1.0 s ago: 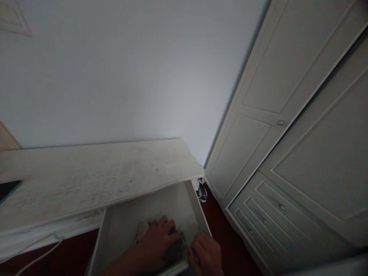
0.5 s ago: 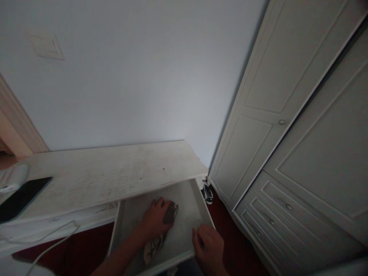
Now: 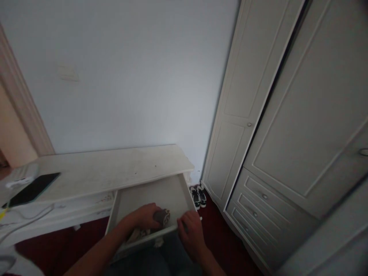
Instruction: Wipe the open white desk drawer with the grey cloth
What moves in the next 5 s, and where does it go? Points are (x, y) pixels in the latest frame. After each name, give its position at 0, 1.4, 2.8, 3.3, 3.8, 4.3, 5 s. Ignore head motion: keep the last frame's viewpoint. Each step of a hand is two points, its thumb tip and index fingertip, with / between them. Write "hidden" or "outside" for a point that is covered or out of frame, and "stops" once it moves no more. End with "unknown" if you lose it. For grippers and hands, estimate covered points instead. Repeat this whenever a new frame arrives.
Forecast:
grey and cream patterned cloth: (154, 222) (121, 232) (157, 223) (146, 227) (171, 220) (131, 229) (178, 218)
left hand: (159, 228)/(161, 219) (128, 233)/(131, 224) (162, 234)/(164, 216) (146, 239)/(154, 217) (176, 228)/(175, 210) (136, 236)/(140, 215) (184, 227)/(184, 206)
right hand: (179, 218)/(181, 225) (185, 217)/(183, 208) (189, 218)/(184, 209) stops

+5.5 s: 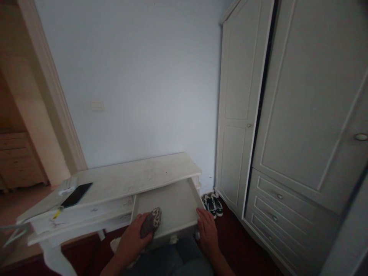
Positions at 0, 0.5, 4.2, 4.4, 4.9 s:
grey and cream patterned cloth: (146, 226) (179, 219) (179, 217) (156, 234) (159, 236)
white desk drawer: (166, 208) (165, 210) (165, 211) (170, 206) (164, 215)
left hand: (150, 231)/(152, 213) (185, 227)/(184, 210) unknown
right hand: (200, 219)/(195, 210) (201, 212)/(201, 200) (175, 226)/(177, 214) (152, 244)/(158, 222) (160, 246)/(166, 225)

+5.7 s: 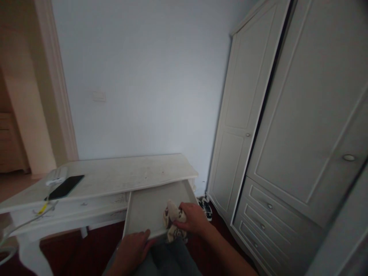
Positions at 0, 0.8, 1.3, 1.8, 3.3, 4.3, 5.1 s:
grey and cream patterned cloth: (175, 221) (179, 225) (150, 230) (168, 223) (155, 229) (151, 232) (145, 234)
left hand: (150, 242)/(149, 239) (151, 240)/(142, 240) (146, 244)/(148, 237) (151, 240)/(143, 240) (151, 241)/(146, 239) (152, 243)/(148, 237) (149, 245)/(153, 225)
right hand: (174, 225)/(179, 213) (181, 241)/(181, 214) (147, 249)/(151, 223) (163, 234)/(169, 214) (158, 242)/(155, 221) (154, 245)/(154, 222) (143, 248)/(147, 223)

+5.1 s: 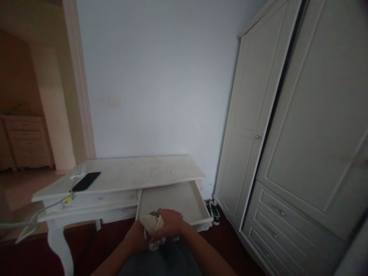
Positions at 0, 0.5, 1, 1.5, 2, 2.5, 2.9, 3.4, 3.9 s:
grey and cream patterned cloth: (154, 228) (182, 220) (154, 227) (183, 218) (155, 226) (164, 224) (153, 228) (176, 220) hidden
left hand: (158, 239)/(162, 221) (160, 237)/(152, 234) (158, 240)/(161, 222) (161, 236)/(152, 234) (161, 237)/(164, 222) (160, 236)/(154, 234) (159, 238)/(161, 226) (159, 239)/(158, 221) (148, 239)/(155, 213)
right hand: (153, 242)/(156, 218) (182, 230)/(182, 212) (153, 242)/(157, 218) (181, 228)/(183, 210) (153, 238)/(158, 217) (164, 236)/(166, 216) (155, 240)/(157, 218) (173, 229)/(176, 211) (136, 236)/(139, 215)

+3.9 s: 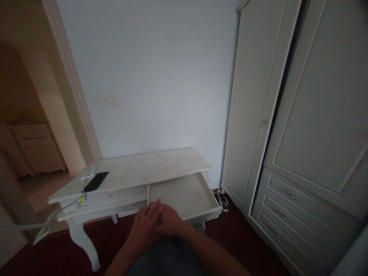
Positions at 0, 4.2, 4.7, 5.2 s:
grey and cream patterned cloth: hidden hidden (178, 221) (188, 221)
right hand: (149, 229)/(150, 210) (188, 223)/(195, 213) (191, 209)/(191, 202) (166, 236)/(166, 209)

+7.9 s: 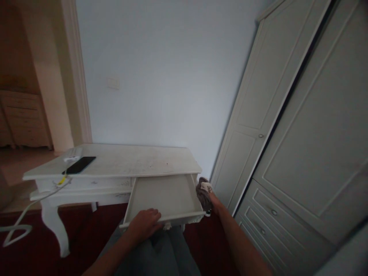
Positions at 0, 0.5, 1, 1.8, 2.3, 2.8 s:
grey and cream patterned cloth: hidden hidden (197, 207) (141, 213) (198, 195) (174, 210)
white desk drawer: (164, 200) (165, 191) (165, 193) (166, 192) (163, 192) (162, 199)
left hand: (160, 225)/(159, 221) (164, 207)/(159, 205) (164, 203)/(157, 205) (156, 181)/(154, 205) (156, 210)/(156, 206) (153, 228)/(155, 224)

